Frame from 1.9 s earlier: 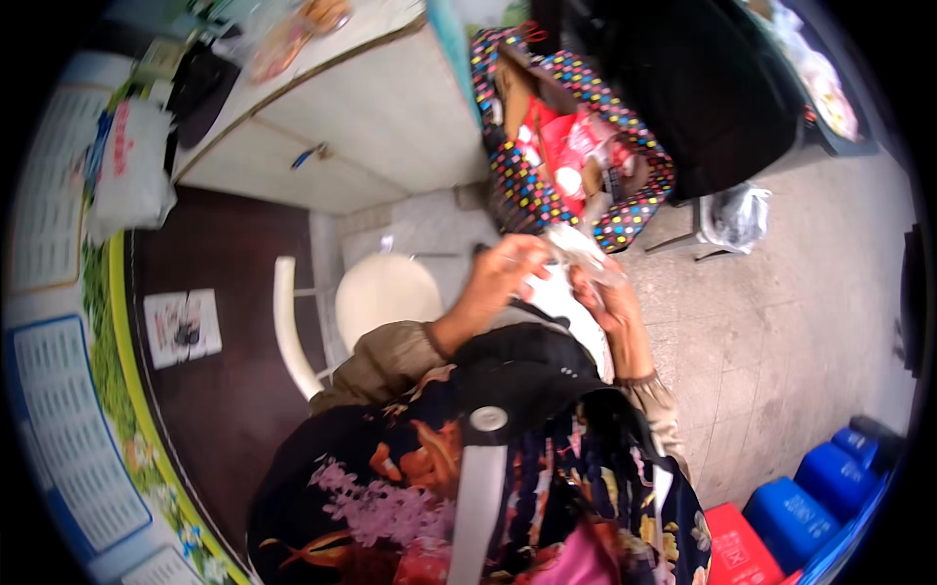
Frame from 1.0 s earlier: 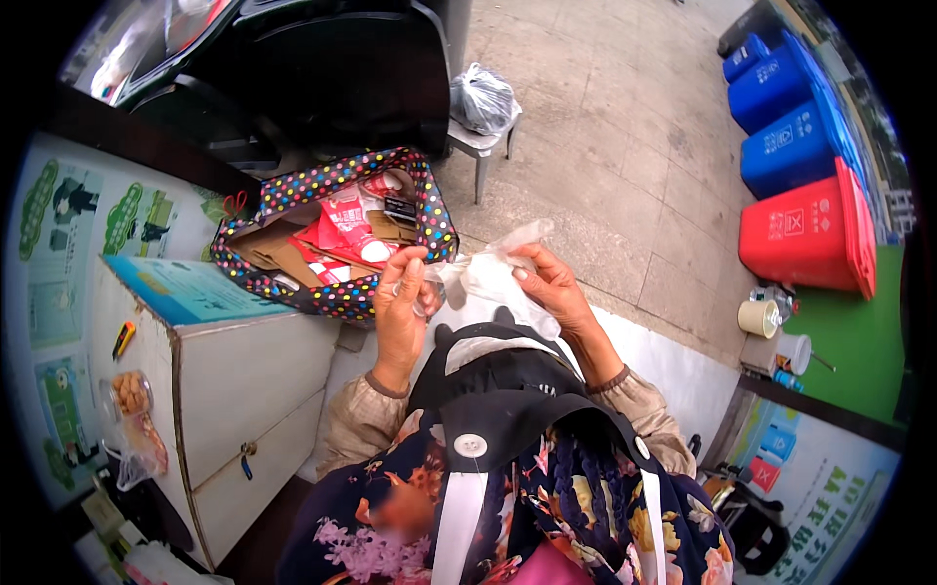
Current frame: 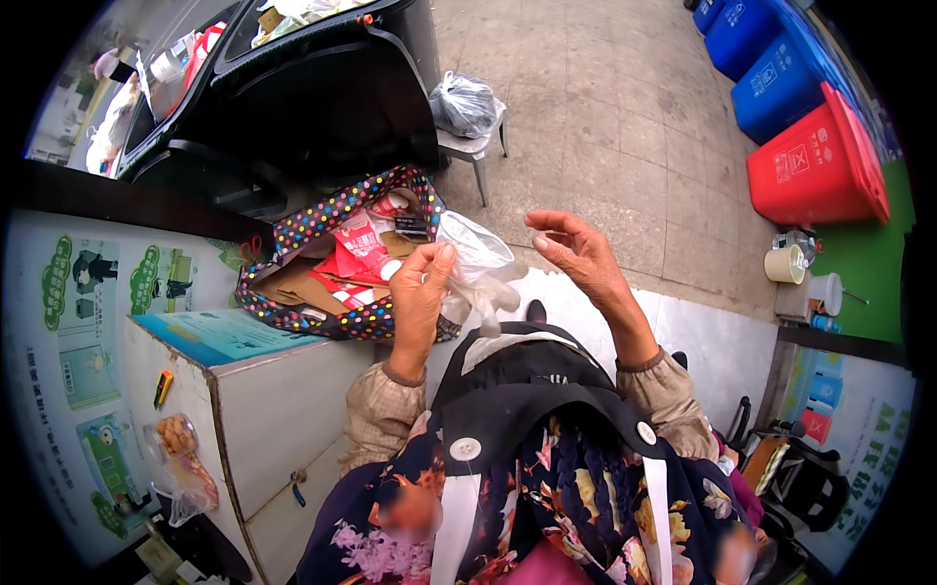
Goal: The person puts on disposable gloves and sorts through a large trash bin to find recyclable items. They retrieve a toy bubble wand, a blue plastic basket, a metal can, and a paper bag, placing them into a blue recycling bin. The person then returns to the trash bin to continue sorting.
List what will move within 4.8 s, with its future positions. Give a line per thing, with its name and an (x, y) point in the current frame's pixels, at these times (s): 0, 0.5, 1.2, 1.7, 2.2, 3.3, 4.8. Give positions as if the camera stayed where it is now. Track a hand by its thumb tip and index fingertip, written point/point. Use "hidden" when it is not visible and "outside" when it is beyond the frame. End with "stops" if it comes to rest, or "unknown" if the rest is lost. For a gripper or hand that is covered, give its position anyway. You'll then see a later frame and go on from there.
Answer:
left hand: (447, 252)/(455, 254) (527, 264)/(524, 246) (531, 171)/(507, 133) (574, 213)/(571, 208) (552, 214)/(549, 210) (598, 194)/(594, 192) (586, 133)/(582, 131)
right hand: (536, 245)/(531, 216) (599, 124)/(585, 133) (620, 146)/(616, 150) (588, 216)/(586, 210) (580, 208)/(575, 200) (618, 199)/(615, 194) (569, 139)/(567, 141)

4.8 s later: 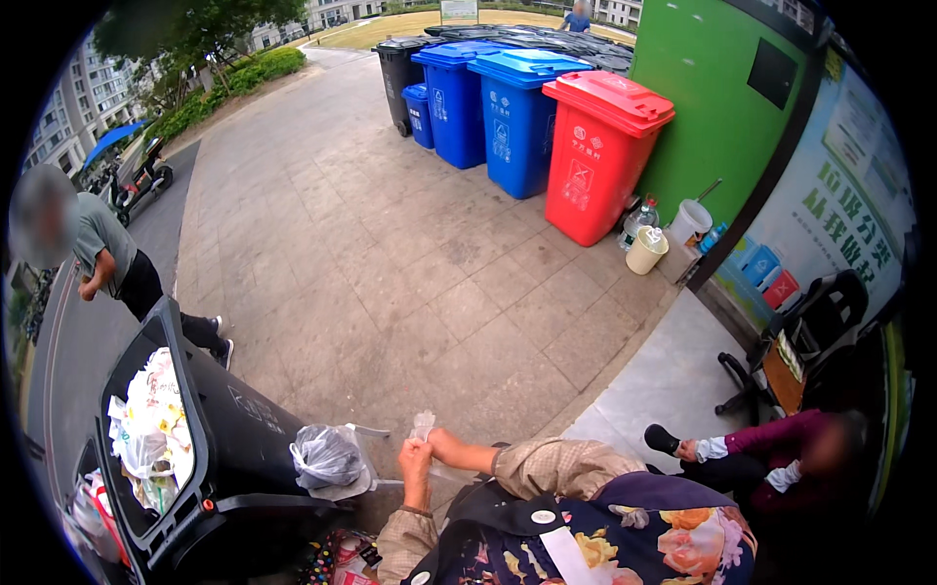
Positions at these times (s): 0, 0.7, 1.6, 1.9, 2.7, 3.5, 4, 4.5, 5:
left hand: (427, 443)/(423, 445) (384, 365)/(375, 372) (284, 304)/(278, 300) (280, 312)/(274, 307) (261, 260)/(268, 269) (211, 294)/(209, 299) (184, 328)/(184, 329) (163, 305)/(164, 308) (157, 295)/(155, 298)
right hand: (419, 449)/(419, 449) (378, 359)/(375, 361) (293, 313)/(294, 319) (277, 315)/(273, 318) (241, 265)/(236, 274) (206, 312)/(213, 322) (185, 359)/(199, 366) (162, 351)/(167, 361) (136, 330)/(139, 344)

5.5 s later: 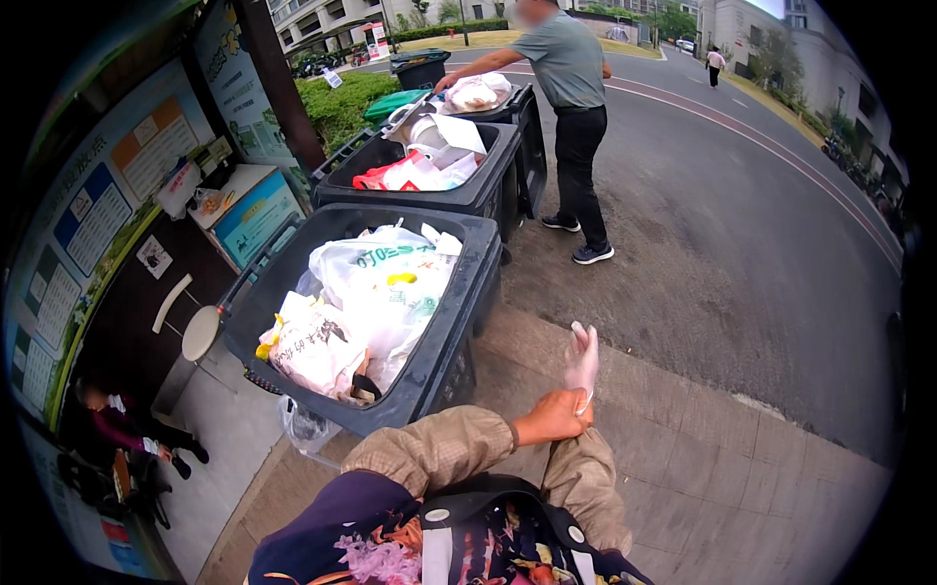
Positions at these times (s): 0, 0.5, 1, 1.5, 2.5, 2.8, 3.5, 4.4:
left hand: (585, 415)/(573, 410) (584, 408)/(575, 406) (582, 419)/(579, 414) (581, 387)/(581, 375) (596, 382)/(595, 369) (591, 386)/(589, 364) (569, 427)/(568, 423) (581, 428)/(578, 419)
right hand: (596, 334)/(581, 325) (599, 315)/(580, 309) (609, 301)/(570, 275) (622, 302)/(607, 289) (666, 334)/(647, 302) (672, 332)/(656, 296) (665, 361)/(649, 326) (571, 367)/(567, 377)

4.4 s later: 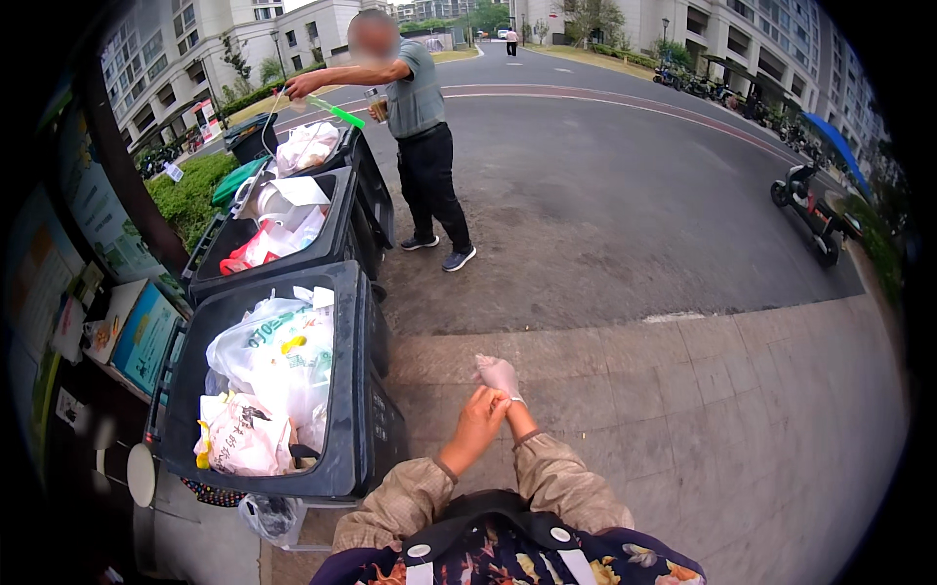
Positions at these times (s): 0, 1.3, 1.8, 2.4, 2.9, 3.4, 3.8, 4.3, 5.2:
left hand: (508, 402)/(502, 396) (446, 335)/(465, 331) (470, 351)/(476, 347) (501, 372)/(505, 347) (525, 376)/(532, 367) (531, 381)/(530, 381) (523, 373)/(517, 375) (522, 374)/(510, 378) (514, 391)/(509, 380)
right hand: (477, 358)/(478, 369) (502, 378)/(490, 388) (546, 364)/(510, 368) (545, 368)/(552, 359) (547, 379)/(547, 388) (538, 399)/(539, 396) (526, 411)/(528, 416) (537, 396)/(543, 382) (541, 392)/(546, 396)

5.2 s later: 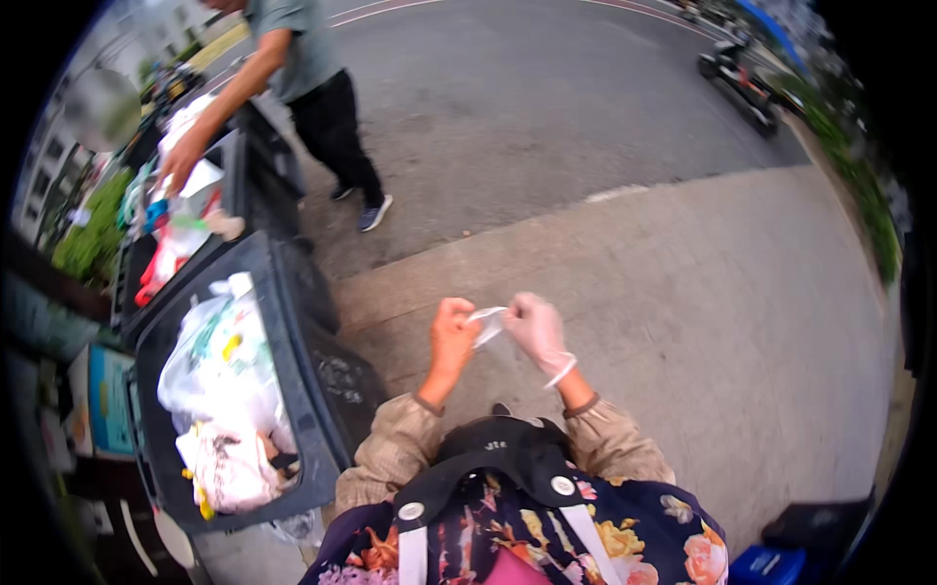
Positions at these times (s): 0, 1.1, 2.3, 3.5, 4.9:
green bubble wand with blue and pink top: (187, 222) (187, 222) (187, 222) (235, 365) (731, 413)
left hand: (478, 321)/(469, 310) (467, 368)/(470, 361) (436, 364)/(438, 360) (465, 420)/(473, 413) (697, 390)/(700, 392)
right hand: (509, 314)/(516, 317) (459, 343)/(474, 342) (274, 425)/(252, 397) (219, 359)/(224, 344) (699, 412)/(702, 404)

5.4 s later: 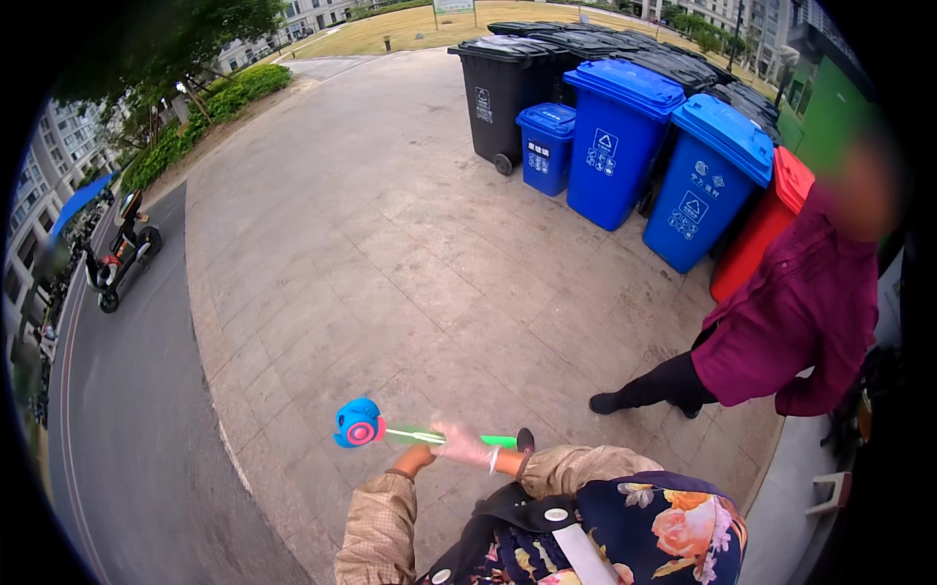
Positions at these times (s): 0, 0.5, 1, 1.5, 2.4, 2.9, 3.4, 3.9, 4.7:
green bubble wand with blue and pink top: (433, 437) (416, 395) (458, 371) (428, 403) (434, 381) (536, 235) (535, 216) (509, 198) (352, 222)
left hand: (443, 441)/(446, 430) (439, 336)/(448, 310) (423, 322)/(436, 308) (420, 362)/(431, 355) (463, 326)/(478, 325) (459, 278)/(473, 273) (502, 304)/(511, 305) (466, 267)/(494, 270) (391, 282)/(403, 266)
right hand: (434, 445)/(430, 430) (431, 386)/(438, 379) (448, 383)/(455, 377) (431, 409)/(437, 401) (439, 386)/(447, 383) (532, 215)/(530, 220) (534, 200)/(522, 205) (518, 183)/(501, 185) (656, 202)/(654, 189)

